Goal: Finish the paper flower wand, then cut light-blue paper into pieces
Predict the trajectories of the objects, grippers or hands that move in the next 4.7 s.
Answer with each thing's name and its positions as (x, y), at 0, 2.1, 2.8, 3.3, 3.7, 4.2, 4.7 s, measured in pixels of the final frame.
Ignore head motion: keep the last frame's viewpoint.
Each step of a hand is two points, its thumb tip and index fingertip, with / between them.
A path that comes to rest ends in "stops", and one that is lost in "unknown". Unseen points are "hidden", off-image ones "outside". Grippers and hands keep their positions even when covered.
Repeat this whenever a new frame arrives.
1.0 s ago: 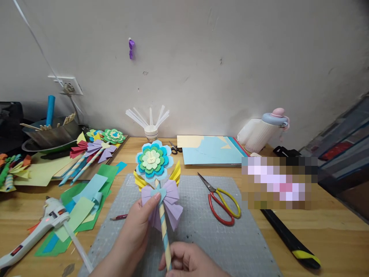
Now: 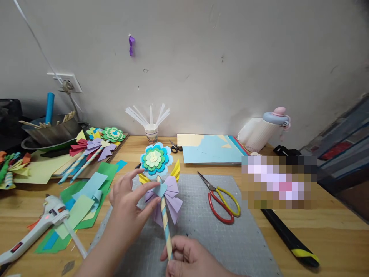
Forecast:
paper flower wand: (161, 191) (169, 183) (184, 174) (171, 197) (90, 159) (85, 143) (88, 142)
red and yellow scissors: (220, 199) (220, 199) (220, 199) (220, 199) (220, 199) (220, 199) (217, 192)
left hand: (155, 193)/(159, 185) (159, 199)/(150, 175) (133, 215)/(135, 215) (180, 276)/outside (102, 206)/(95, 214) (72, 160)/(65, 171) (105, 178)/(95, 164)
right hand: (166, 266)/(164, 260) (167, 245)/(166, 241) (180, 215)/(178, 213) (165, 255)/(163, 250) (161, 266)/(157, 268) outside/(157, 276) (205, 211)/(210, 219)

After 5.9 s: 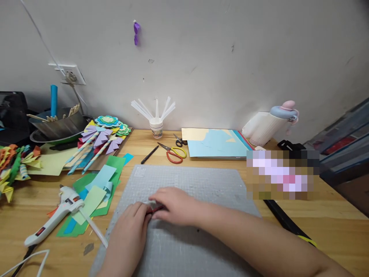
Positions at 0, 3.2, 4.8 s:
short red pencil: (156, 208) (166, 162) (166, 162)
right hand: (154, 209)/(152, 200) (181, 206)/(174, 197) unknown

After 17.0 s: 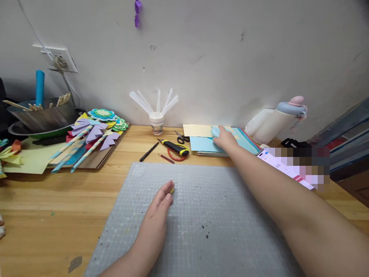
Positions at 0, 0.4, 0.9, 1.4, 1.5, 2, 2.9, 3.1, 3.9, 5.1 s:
light-blue paper sheets: (218, 135) (233, 130) (177, 204) (179, 204) (179, 204) (184, 210) (193, 202) (194, 205) (200, 205) (199, 203)
small light-blue paper piece: hidden (222, 134) (222, 134) (217, 132) (217, 133) (200, 145) hidden hidden hidden hidden
left hand: (169, 192)/(172, 183) (171, 193)/(174, 184) (175, 200)/(173, 186) (174, 200)/(175, 189) (174, 200)/(176, 189) (173, 198)/(176, 192) (190, 206)/(182, 185) (194, 212)/(187, 187) (191, 212)/(186, 186) (185, 202)/(185, 194)
right hand: (214, 137)/(219, 128) (233, 133)/(232, 133) (211, 195)/(192, 188) (213, 138)/(219, 131) (213, 138)/(219, 133) (216, 162)/(205, 152) (191, 212)/(187, 195) (187, 213)/(182, 196) (188, 214)/(184, 199) (187, 212)/(181, 199)

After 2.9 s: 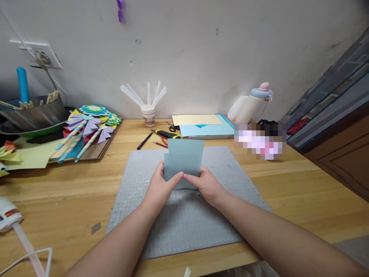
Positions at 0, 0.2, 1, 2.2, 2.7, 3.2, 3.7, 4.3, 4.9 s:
light-blue paper sheets: (184, 162) (185, 163) (189, 163) (188, 164) (175, 160) (176, 160) (177, 160) (182, 174) (211, 190)
left hand: (183, 170)/(176, 159) (187, 173)/(180, 160) (184, 175)/(179, 159) (180, 170)/(179, 166) (171, 166)/(171, 163) (172, 167)/(172, 163) (170, 166)/(170, 160) (172, 188)/(169, 176) (118, 216)/(116, 199)
right hand: (184, 174)/(180, 166) (181, 175)/(177, 166) (182, 176)/(178, 168) (181, 176)/(177, 170) (251, 125)/(253, 125) (242, 125)/(245, 126) (182, 167)/(174, 162) (181, 184)/(176, 185) (214, 202)/(211, 207)

